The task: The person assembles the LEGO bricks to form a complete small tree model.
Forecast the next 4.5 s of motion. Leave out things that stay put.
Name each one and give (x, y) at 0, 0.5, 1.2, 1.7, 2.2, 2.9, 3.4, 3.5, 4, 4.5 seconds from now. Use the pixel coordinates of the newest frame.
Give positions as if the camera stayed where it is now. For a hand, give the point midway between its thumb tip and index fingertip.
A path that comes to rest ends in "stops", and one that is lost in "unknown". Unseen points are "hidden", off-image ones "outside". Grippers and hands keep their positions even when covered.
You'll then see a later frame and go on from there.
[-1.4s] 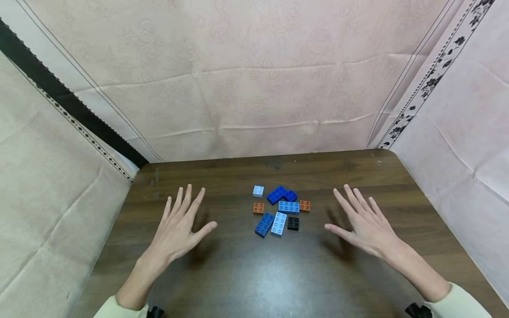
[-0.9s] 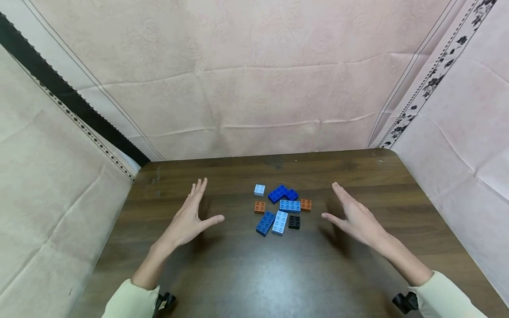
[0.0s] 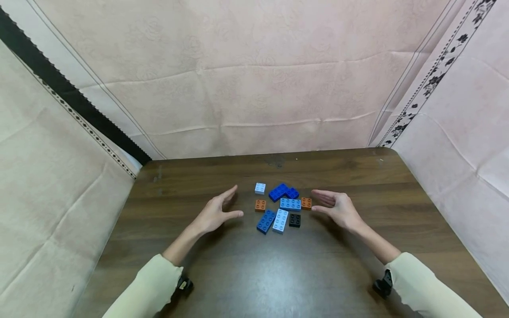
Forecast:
orange 2x2 LEGO brick: (260, 205) (260, 205) (260, 205) (261, 205) (260, 204) (253, 200) (258, 208) (260, 211) (267, 227) (272, 239)
orange 2x2 LEGO brick: (306, 203) (306, 203) (306, 203) (307, 203) (309, 200) (302, 205) (292, 219) (290, 223) (281, 237) (277, 245)
left hand: (238, 199) (250, 202) (255, 203) (256, 203) (255, 202) (248, 198) (253, 208) (255, 210) (263, 226) (267, 238)
right hand: (311, 200) (308, 201) (307, 202) (307, 202) (310, 199) (302, 206) (293, 219) (291, 222) (283, 236) (276, 241)

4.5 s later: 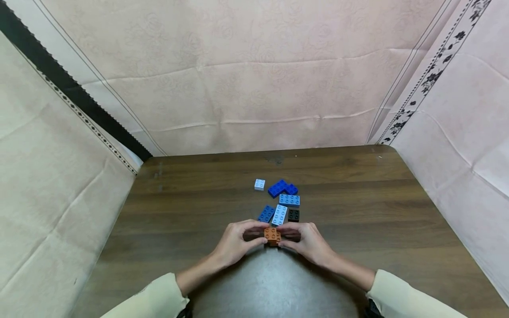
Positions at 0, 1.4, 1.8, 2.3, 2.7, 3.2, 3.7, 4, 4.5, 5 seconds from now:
right hand: (275, 236) (274, 237) (271, 235) (271, 237) (271, 236) (283, 215) (287, 211) (290, 209) stops

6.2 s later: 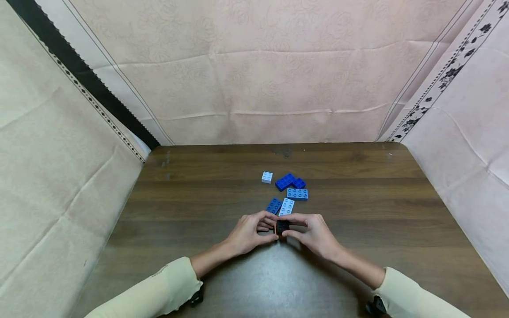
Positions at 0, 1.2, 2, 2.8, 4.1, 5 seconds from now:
left hand: (277, 228) (277, 228) (276, 226) (277, 227) (277, 227) (272, 213)

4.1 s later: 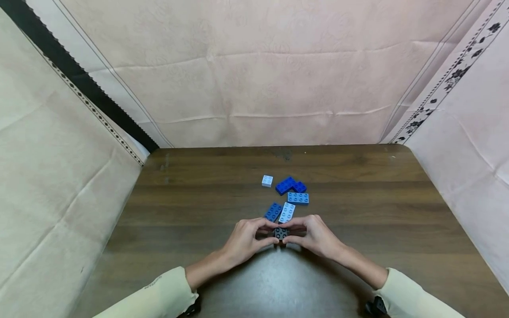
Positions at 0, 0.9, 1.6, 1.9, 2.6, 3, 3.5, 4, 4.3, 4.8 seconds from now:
blue 2x4 LEGO brick: (274, 212) (274, 212) (274, 212) (272, 214) (270, 214) (264, 214) (262, 220) (264, 228) stops
left hand: (277, 233) (272, 219) (271, 210) (273, 212) (270, 210) (265, 211) (265, 218) (267, 226) stops

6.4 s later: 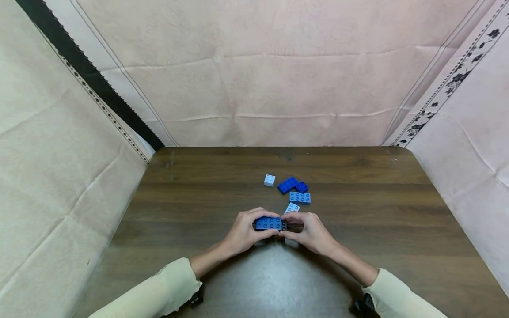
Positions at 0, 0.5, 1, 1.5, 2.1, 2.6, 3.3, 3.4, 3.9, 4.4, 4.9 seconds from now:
medium blue 2x4 LEGO brick: (300, 197) (300, 197) (300, 197) (298, 200) (299, 199) (299, 197) (298, 207) (297, 210) (294, 223) stops
right hand: (277, 227) (288, 206) (303, 190) (300, 196) (294, 197) (294, 195) (292, 206) (291, 210) (287, 221) (284, 224) (279, 224)

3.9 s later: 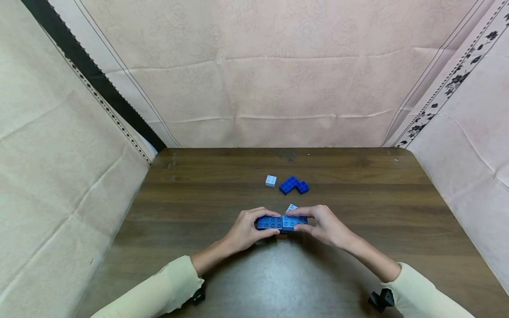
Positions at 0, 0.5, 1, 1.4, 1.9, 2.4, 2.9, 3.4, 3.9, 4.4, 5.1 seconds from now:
left hand: (279, 224) (278, 224) (278, 224) (278, 224) (278, 224) (278, 224) (277, 221) (274, 190) (281, 183) (287, 183) (285, 186)

